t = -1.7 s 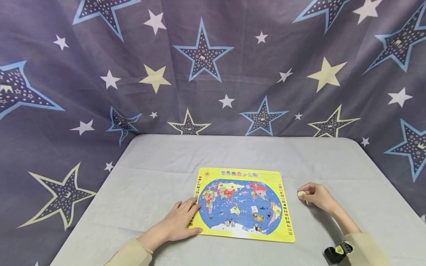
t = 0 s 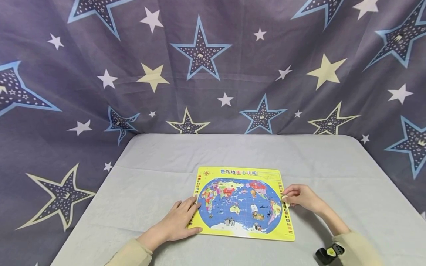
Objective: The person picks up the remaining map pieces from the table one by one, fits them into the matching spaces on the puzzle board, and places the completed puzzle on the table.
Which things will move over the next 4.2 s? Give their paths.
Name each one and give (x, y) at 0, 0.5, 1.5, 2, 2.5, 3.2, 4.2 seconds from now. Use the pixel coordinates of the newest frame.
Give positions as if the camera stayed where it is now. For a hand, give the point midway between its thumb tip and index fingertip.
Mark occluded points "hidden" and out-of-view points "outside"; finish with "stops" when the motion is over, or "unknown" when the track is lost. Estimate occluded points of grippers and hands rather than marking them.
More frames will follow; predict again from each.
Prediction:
small pale yellow map puzzle piece: (286, 200) (281, 202) (277, 204) (276, 205) (275, 206) (276, 208) hidden
right hand: (278, 197) (275, 198) (272, 202) (270, 204) stops

